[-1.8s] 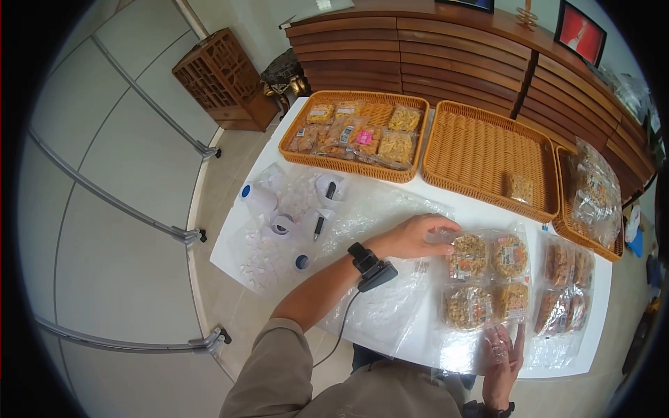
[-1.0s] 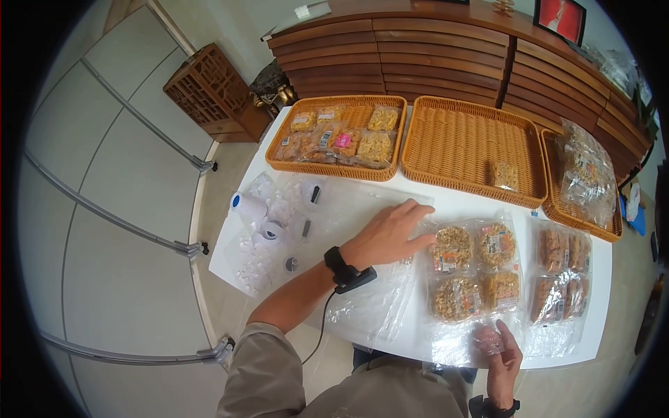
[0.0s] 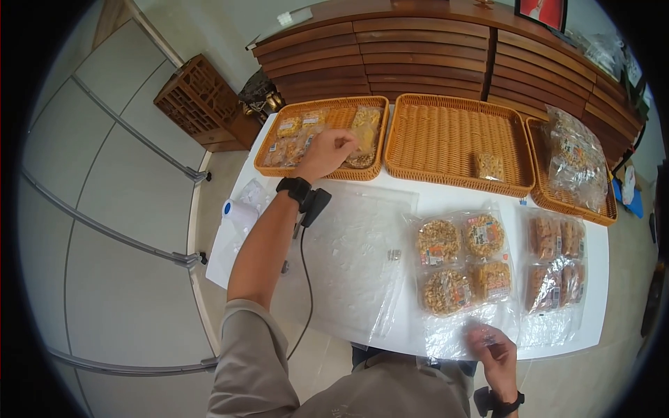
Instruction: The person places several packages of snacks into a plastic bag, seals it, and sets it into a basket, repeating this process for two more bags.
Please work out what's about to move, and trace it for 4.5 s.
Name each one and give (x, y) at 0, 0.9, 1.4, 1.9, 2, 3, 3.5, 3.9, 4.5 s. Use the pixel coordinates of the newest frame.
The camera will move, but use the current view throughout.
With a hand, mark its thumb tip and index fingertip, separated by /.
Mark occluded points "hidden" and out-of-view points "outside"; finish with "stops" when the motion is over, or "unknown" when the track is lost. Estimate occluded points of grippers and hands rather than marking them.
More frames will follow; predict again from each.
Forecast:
left hand: (354, 145)/(353, 146) (407, 359)/(464, 328) (421, 356)/(427, 351) (396, 354)/(401, 355) (392, 352)/(397, 353) (393, 329)/(385, 333) (414, 343)/(413, 339) (429, 356)/(441, 347) (426, 329)/(434, 323)
right hand: (476, 343)/(477, 331) (516, 355)/(509, 334) (506, 354)/(506, 343) (493, 365)/(495, 359) (495, 364)/(497, 358) (493, 340)/(501, 349) stops

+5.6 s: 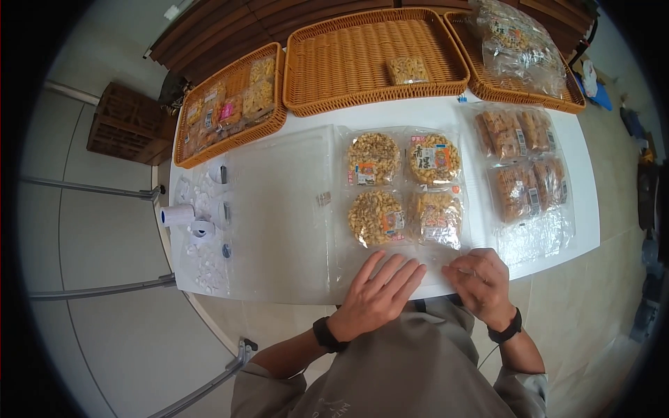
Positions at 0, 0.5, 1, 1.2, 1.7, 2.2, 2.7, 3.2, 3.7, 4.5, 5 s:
clear bag of round and square puffed snacks: (405, 191) (406, 193) (405, 200) (404, 201) (403, 201) (404, 204) (383, 243) (418, 229) (413, 238) (399, 284) (395, 294)
small square yellow snack packet: (408, 71) (408, 71) (408, 71) (408, 71) (407, 52) (407, 32) (477, 125) (464, 172) (461, 174) (455, 178) (455, 178)
left hand: (406, 285)/(418, 270) (410, 279)/(418, 265) (402, 286)/(412, 275) (404, 287)/(412, 276) (403, 289)/(414, 279) (400, 283)/(407, 275) (359, 277)/(366, 273) (385, 242)/(390, 225) (393, 317)/(409, 305) (324, 325)/(329, 248) (286, 354)/(248, 241)
right hand: (451, 276)/(453, 273) (451, 276)/(454, 275) (507, 257)/(506, 246) (491, 134)/(484, 119) (385, 69)/(401, 54) (400, 36)/(407, 21) (490, 143)/(486, 130) (477, 192)/(466, 167) (467, 162)/(432, 171) (467, 294)/(468, 288) (493, 318)/(505, 303)

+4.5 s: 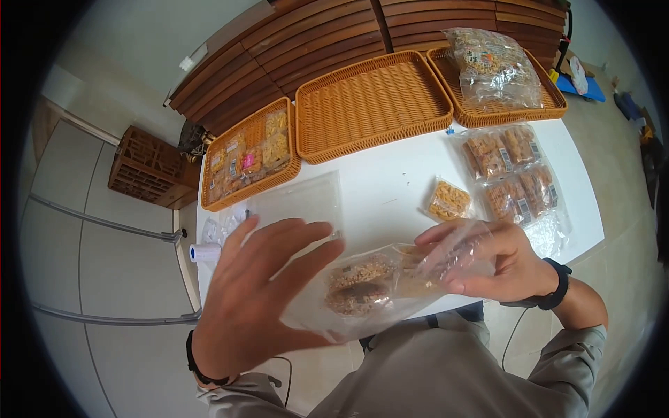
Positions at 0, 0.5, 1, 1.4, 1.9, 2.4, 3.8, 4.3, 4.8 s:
clear bag of round and square puffed snacks: (389, 280) (383, 285) (392, 290) (393, 296) (405, 300) (393, 273) (358, 92) stops
left hand: (335, 315)/(333, 250) (304, 336)/(278, 255) (282, 285)/(305, 304) (305, 281)/(297, 281) (387, 339)/(396, 290) (363, 309)/(355, 267) (346, 91)/(354, 94) (345, 92)/(345, 95) (364, 113)/(336, 105)
right hand: (451, 289)/(451, 284) (472, 303)/(479, 289) (483, 275)/(500, 286) (466, 272)/(474, 250) (454, 271)/(438, 276) (463, 237)/(447, 237) (446, 259)/(440, 254) stops

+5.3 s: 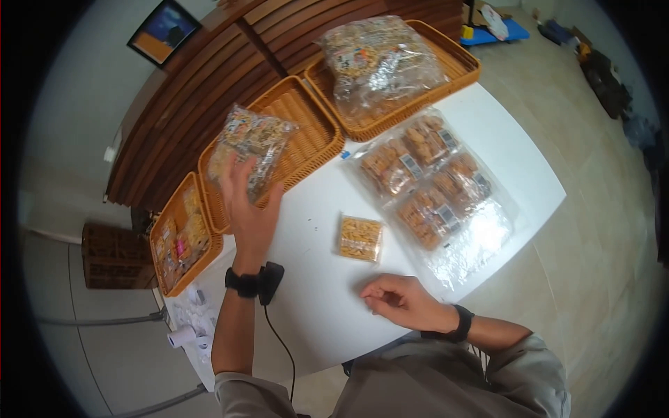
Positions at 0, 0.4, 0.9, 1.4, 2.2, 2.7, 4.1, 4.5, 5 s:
clear bag of brown snacks with pink labels: (425, 182) (425, 182) (423, 183) (416, 198) (417, 197) (419, 199) (355, 197) (269, 152) (253, 139)
left hand: (280, 187)/(257, 158) (407, 271)/(442, 251) (412, 284)/(415, 283) (367, 278)/(367, 279) (400, 292)/(411, 277) (415, 278)/(420, 265) (228, 220)/(237, 212) (163, 188)/(176, 182) (205, 180)/(214, 174)
right hand: (371, 304)/(364, 299) (536, 241)/(522, 212) (510, 257)/(501, 218) (480, 287)/(473, 256) (479, 249)/(490, 255) (486, 255)/(497, 260) (420, 237)/(401, 214) (305, 150)/(303, 159) (247, 93)/(255, 94)

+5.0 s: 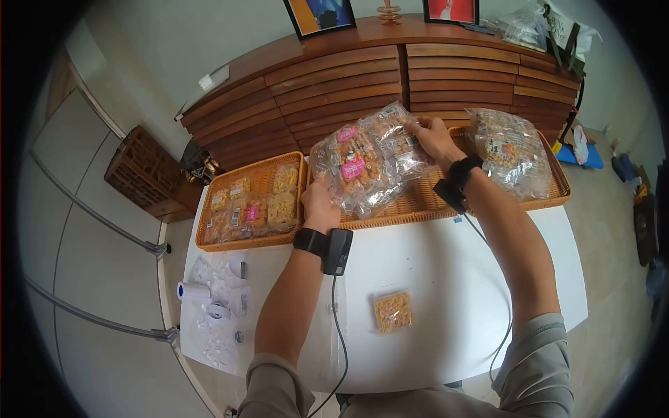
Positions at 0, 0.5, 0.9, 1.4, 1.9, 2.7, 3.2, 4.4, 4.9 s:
clear bag of brown snacks with pink labels: (371, 159) (370, 162) (370, 164) (370, 164) (376, 167) (377, 167) (387, 165) (396, 157) (397, 159)
left hand: (320, 170)/(328, 169) (323, 172)/(332, 166) (327, 183)/(331, 183) (332, 183)/(330, 176) (319, 162)/(336, 163) (321, 175)/(328, 171) (322, 152)/(339, 156) (342, 142)/(340, 128) (356, 117)/(363, 136)
right hand: (410, 123)/(410, 127) (411, 135)/(413, 139) (420, 138)/(421, 143) (415, 138)/(421, 144) (410, 142)/(417, 159) (416, 143)/(415, 156) (427, 146)/(419, 151) (439, 143)/(426, 140) (431, 147)/(424, 140)

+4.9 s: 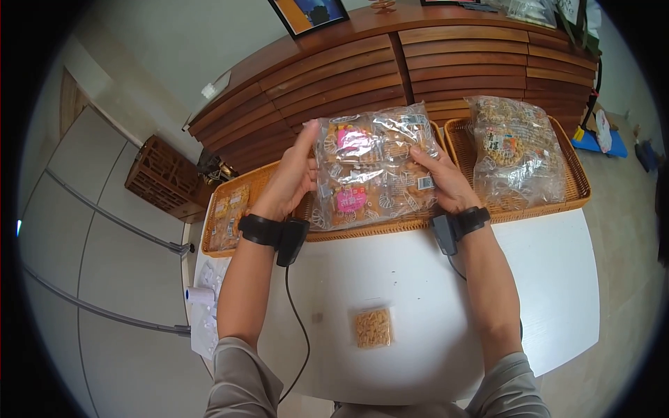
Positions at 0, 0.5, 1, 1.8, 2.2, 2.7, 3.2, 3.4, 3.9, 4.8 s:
clear bag of brown snacks with pink labels: (373, 166) (372, 170) (363, 164) (357, 160) (355, 157) (352, 157) (354, 161) stops
left hand: (315, 127)/(335, 143) (341, 143)/(349, 150) (310, 151)/(326, 151) (302, 159)/(322, 152) (304, 160)/(321, 151) (299, 163)/(322, 155) (298, 154)/(307, 158) (298, 159)/(305, 160) (299, 156)/(311, 155) (310, 165)/(326, 165)
right hand: (413, 149)/(411, 139) (409, 148)/(412, 131) (417, 145)/(418, 133) (417, 147)/(425, 137) (341, 216)/(334, 237) (358, 199)/(357, 204) (347, 212)/(355, 213) (343, 220)/(351, 221) (349, 219)/(348, 218) (411, 148)/(408, 161)

